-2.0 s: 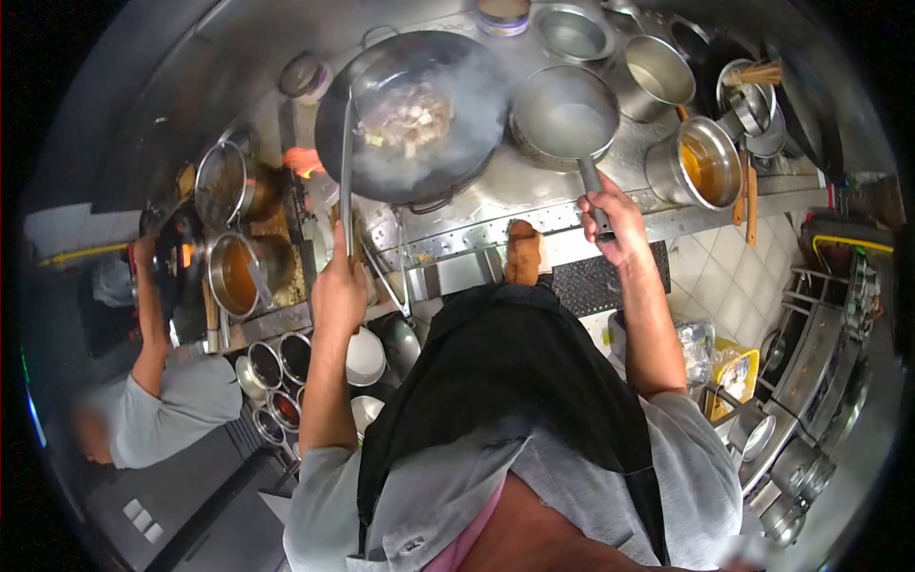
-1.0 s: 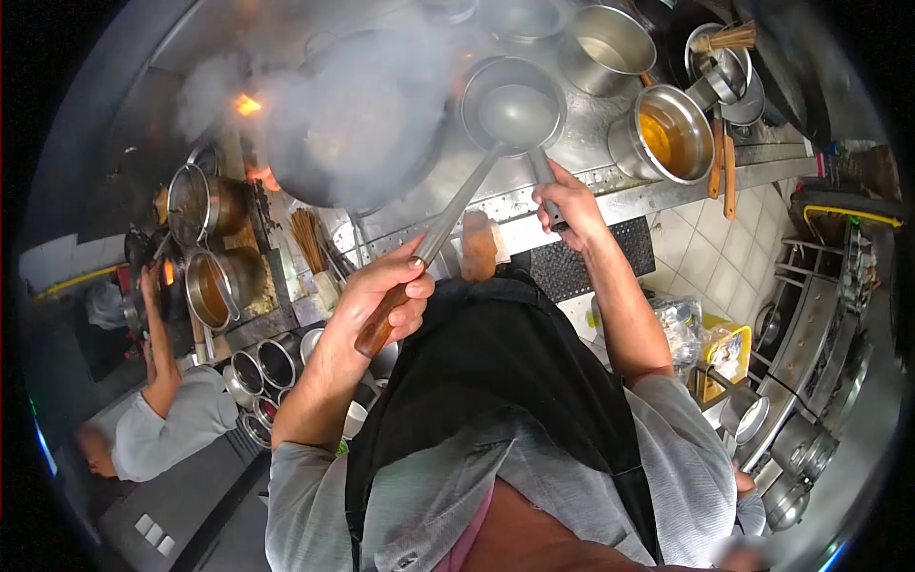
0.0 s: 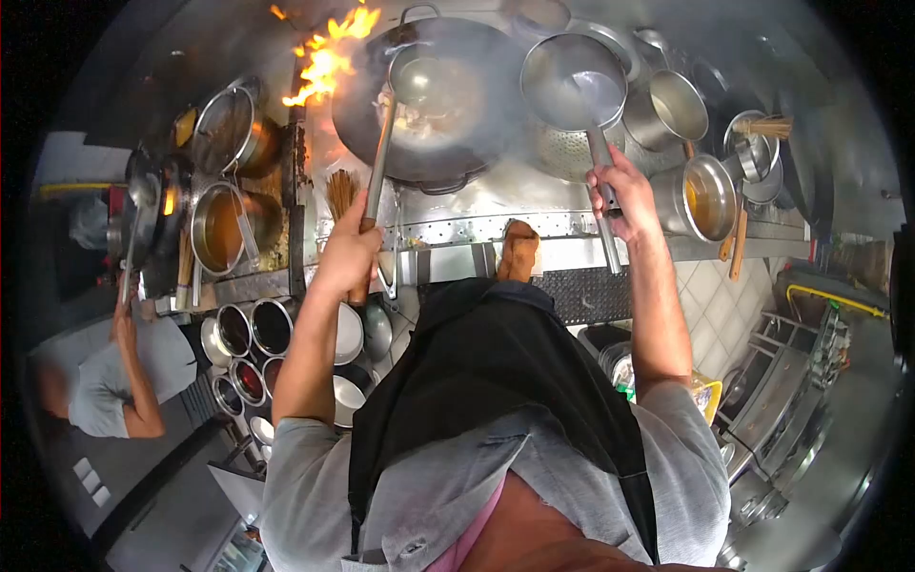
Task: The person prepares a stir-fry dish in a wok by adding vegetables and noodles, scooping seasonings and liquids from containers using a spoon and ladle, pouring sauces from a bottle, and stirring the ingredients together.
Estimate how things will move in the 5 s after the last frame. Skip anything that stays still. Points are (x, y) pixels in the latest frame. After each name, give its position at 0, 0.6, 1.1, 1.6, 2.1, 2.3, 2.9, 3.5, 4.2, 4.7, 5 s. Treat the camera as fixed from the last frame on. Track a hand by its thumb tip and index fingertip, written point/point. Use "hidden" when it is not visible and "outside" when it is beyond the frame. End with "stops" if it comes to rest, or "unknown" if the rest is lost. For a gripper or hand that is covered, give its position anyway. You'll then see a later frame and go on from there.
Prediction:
long steel ladle with wooden handle: (383, 150) (606, 94) (695, 122) (709, 139) (713, 137) (704, 127) (404, 141) (402, 165) (408, 183) (402, 162) (425, 152)
steel saucepan with grey handle: (573, 86) (627, 141) (669, 196) (676, 198) (677, 194) (669, 185) (595, 80) (505, 53) (501, 46) (613, 126) (634, 168)
left hand: (379, 233)/(365, 195) (556, 165)/(554, 117) (687, 144)/(670, 116) (702, 142)/(700, 141) (699, 137)/(695, 141) (683, 137)/(677, 144) (386, 187)/(394, 168) (388, 239)/(395, 204) (381, 241)/(397, 216) (377, 236)/(387, 206) (421, 227)/(411, 178)
right hand: (599, 170)/(599, 144) (635, 227)/(630, 200) (673, 274)/(665, 245) (683, 275)/(673, 244) (683, 274)/(674, 244) (674, 266)/(667, 240) (624, 174)/(614, 146) (542, 135)/(540, 102) (532, 147)/(540, 103) (610, 214)/(617, 181) (631, 246)/(633, 220)

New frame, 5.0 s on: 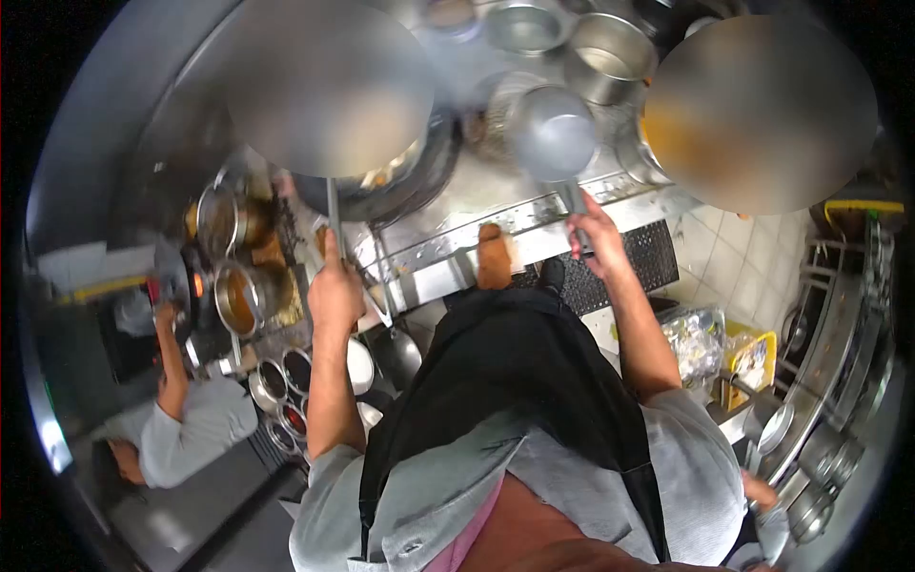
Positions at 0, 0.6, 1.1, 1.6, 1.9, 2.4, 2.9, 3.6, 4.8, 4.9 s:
long steel ladle with wooden handle: (333, 207) (616, 61) (643, 75) (556, 68) (394, 150) (335, 206) (305, 156) (457, 98) (621, 63) (618, 63)
steel saucepan with grey handle: (553, 134) (522, 151) (546, 174) (592, 190) (664, 282) (696, 498) (751, 369) (730, 62) (734, 73) (734, 73)
left hand: (350, 270)/(329, 233) (602, 88)/(596, 81) (629, 75)/(625, 78) (510, 86)/(509, 95) (327, 193)/(326, 212) (325, 249)/(326, 232) (319, 236)/(298, 215) (497, 195)/(465, 167) (603, 103)/(595, 79) (605, 102)/(593, 81)
right hand: (573, 220)/(577, 190) (602, 226)/(590, 194) (620, 243)/(608, 210) (623, 290)/(623, 254) (632, 370)/(641, 348) (661, 500)/(661, 498) (706, 410)/(709, 405) (761, 100)/(762, 100) (654, 36)/(651, 34) (653, 36)/(649, 33)

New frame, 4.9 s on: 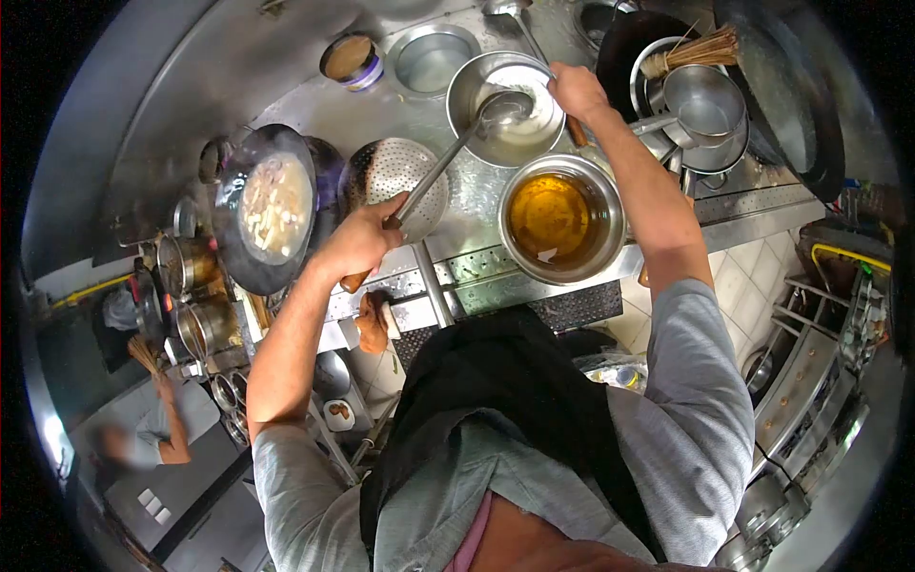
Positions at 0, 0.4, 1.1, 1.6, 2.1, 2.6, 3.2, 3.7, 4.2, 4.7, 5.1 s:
long steel ladle with wooden handle: (443, 163) (461, 180) (429, 209) (257, 311) (221, 298) (251, 264) hidden hidden hidden (244, 284) (244, 284)
small steel vegetable bowl: (484, 562) (484, 562) (484, 562) (484, 562) (484, 562) (484, 562) (484, 562) (483, 563) (499, 567) (400, 457) (223, 257)
steel bowl of noodles and vegetables: (436, 557) (436, 557) (436, 557) (436, 557) (436, 557) (436, 557) (436, 557) (437, 559) (438, 564) (537, 527) (368, 353)
left hand: (399, 239)/(407, 197) (413, 231)/(426, 217) (389, 270)/(410, 240) (255, 362)/(259, 342) (237, 343)/(230, 319) (255, 317)/(249, 299) (491, 547)/(493, 542) (483, 559)/(485, 556) (498, 558)/(500, 553) (369, 443)/(377, 438) (222, 259)/(222, 260)
right hand: (552, 81)/(552, 75) (544, 75)/(546, 70) (565, 99)/(566, 100) (474, 157)/(477, 152) (436, 394)/(440, 387) (455, 483)/(464, 480) (421, 548)/(422, 542) (416, 560)/(416, 557) (427, 571)/(429, 571) (513, 557)/(529, 551) (380, 397)/(382, 389)

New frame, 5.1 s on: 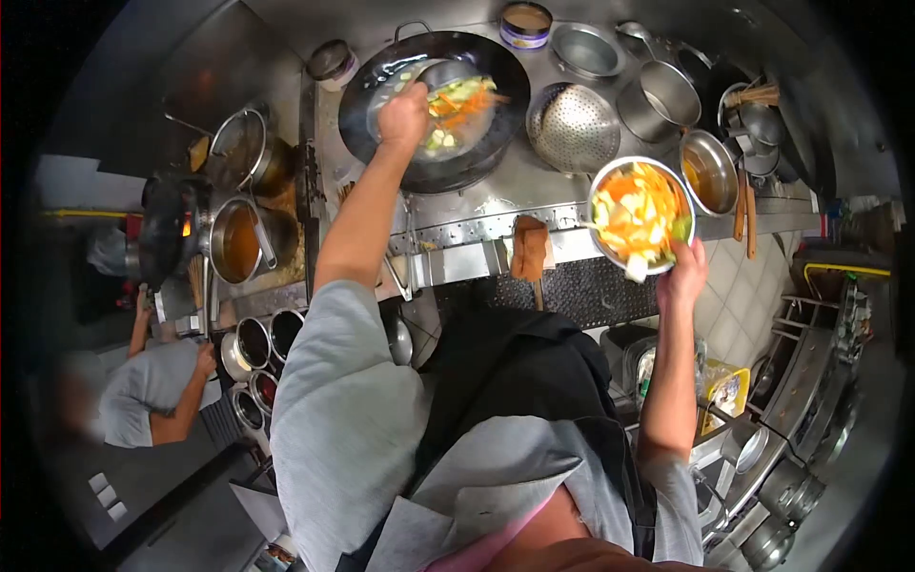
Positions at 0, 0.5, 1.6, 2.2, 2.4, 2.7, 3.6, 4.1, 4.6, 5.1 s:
long steel ladle with wooden handle: (401, 156) (401, 156) (401, 156) (401, 156) (401, 156) (401, 156) (373, 166) (349, 156) (398, 140) (430, 163)
small steel vegetable bowl: (446, 89) (394, 41) (694, 390) (662, 494) stops
steel bowl of noodles and vegetables: (640, 214) (460, 68) (679, 525) hidden hidden hidden hidden hidden hidden hidden
small steel vegetable bowl: hidden hidden outside (537, 559) (574, 546) (670, 458) (503, 80) (413, 37) (537, 12) (675, 525)
left hand: (422, 99)/(420, 100) (364, 71)/(360, 76) (685, 381)/(685, 380) (669, 489)/(663, 488) (673, 452)/(671, 451) (568, 231)/(566, 220) (364, 236)/(356, 215) (355, 250)/(338, 221) (403, 219)/(391, 202) (401, 232)/(395, 202)
right hand: (676, 242)/(677, 235) (488, 75)/(489, 74) (675, 455)/(666, 449) (509, 545)/(505, 541) (546, 545)/(545, 541) (653, 478)/(652, 474) (548, 69)/(560, 70) (437, 44)/(437, 43) (583, 24)/(589, 30) (655, 527)/(650, 527)

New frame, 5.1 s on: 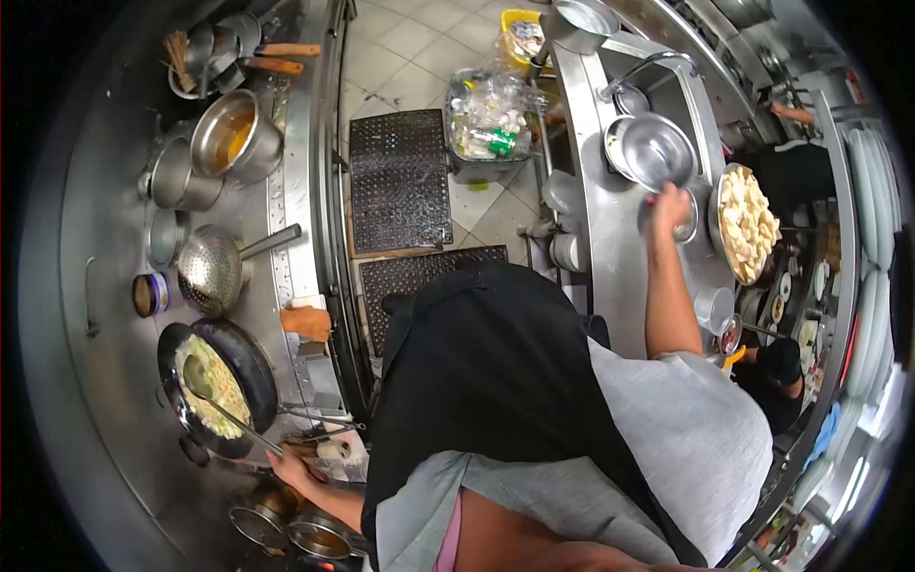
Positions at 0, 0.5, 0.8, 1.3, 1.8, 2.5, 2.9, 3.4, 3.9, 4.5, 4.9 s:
long steel ladle with wooden handle: (233, 419) (250, 471) (260, 493) outside (456, 568) outside (283, 560) outside (449, 566) outside (266, 546)
small steel vegetable bowl: (658, 153) (627, 156) hidden hidden hidden hidden hidden hidden hidden hidden hidden
left hand: (283, 443)/(265, 442) (310, 461)/(295, 468) (313, 462)/(300, 471) (398, 513)/(401, 525) (462, 521)/(460, 525) (469, 559)/(468, 556) (344, 524)/(341, 525) (414, 542)/(415, 547) (459, 526)/(458, 527) (462, 562)/(458, 560) (328, 526)/(323, 519)
right hand: (660, 178)/(659, 184) (597, 166)/(589, 180) (378, 202)/(391, 204) (284, 318)/(288, 310) (269, 453)/(263, 451) (267, 413)/(262, 412) (270, 383)/(267, 381) (310, 340)/(306, 338) (318, 347)/(314, 346) (287, 373)/(283, 372) (285, 311)/(282, 303)

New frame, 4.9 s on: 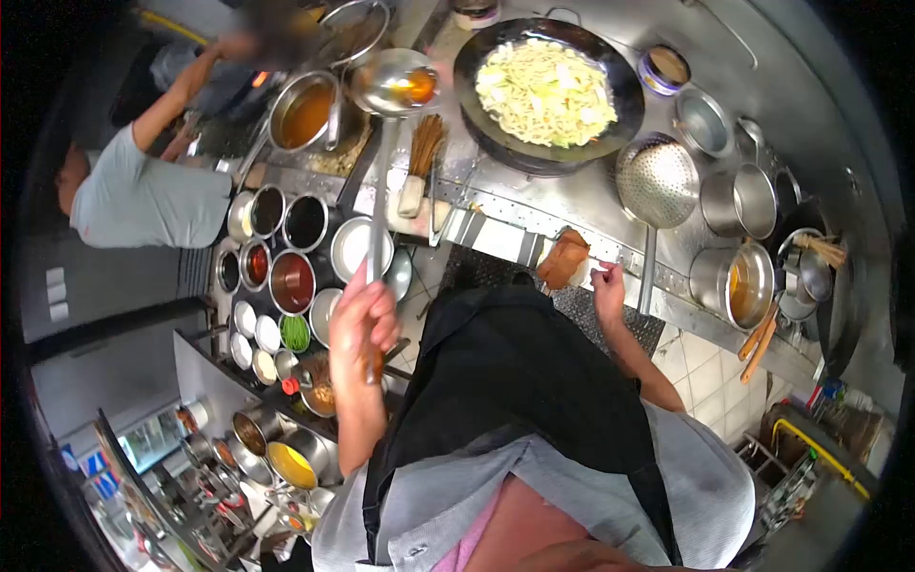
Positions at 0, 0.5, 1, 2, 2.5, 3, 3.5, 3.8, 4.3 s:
long steel ladle with wooden handle: (382, 193) (504, 79) (471, 97) (537, 192) (294, 246) (289, 297) (274, 317) (273, 322) (255, 341)
orange cloth: (563, 257) (559, 251) (562, 248) (545, 261) stops
small seasoning spoon: hidden hidden hidden hidden (226, 366) (222, 353) (237, 330) (243, 325) (232, 334)
left hand: (374, 284)/(375, 252) (471, 133)/(474, 105) (375, 156)/(403, 124) (451, 318)/(450, 296) (231, 382)/(233, 379) (228, 352)/(231, 354) (234, 333)/(236, 330) (234, 334)/(242, 332) (229, 340)/(231, 338)
right hand: (591, 268)/(598, 265) (557, 255)/(579, 250) (566, 240)/(588, 229) (529, 257)/(533, 244) (404, 374)/(411, 358) (329, 376)/(337, 363) (303, 376)/(312, 362) (301, 376)/(308, 362) (278, 366)/(282, 359)

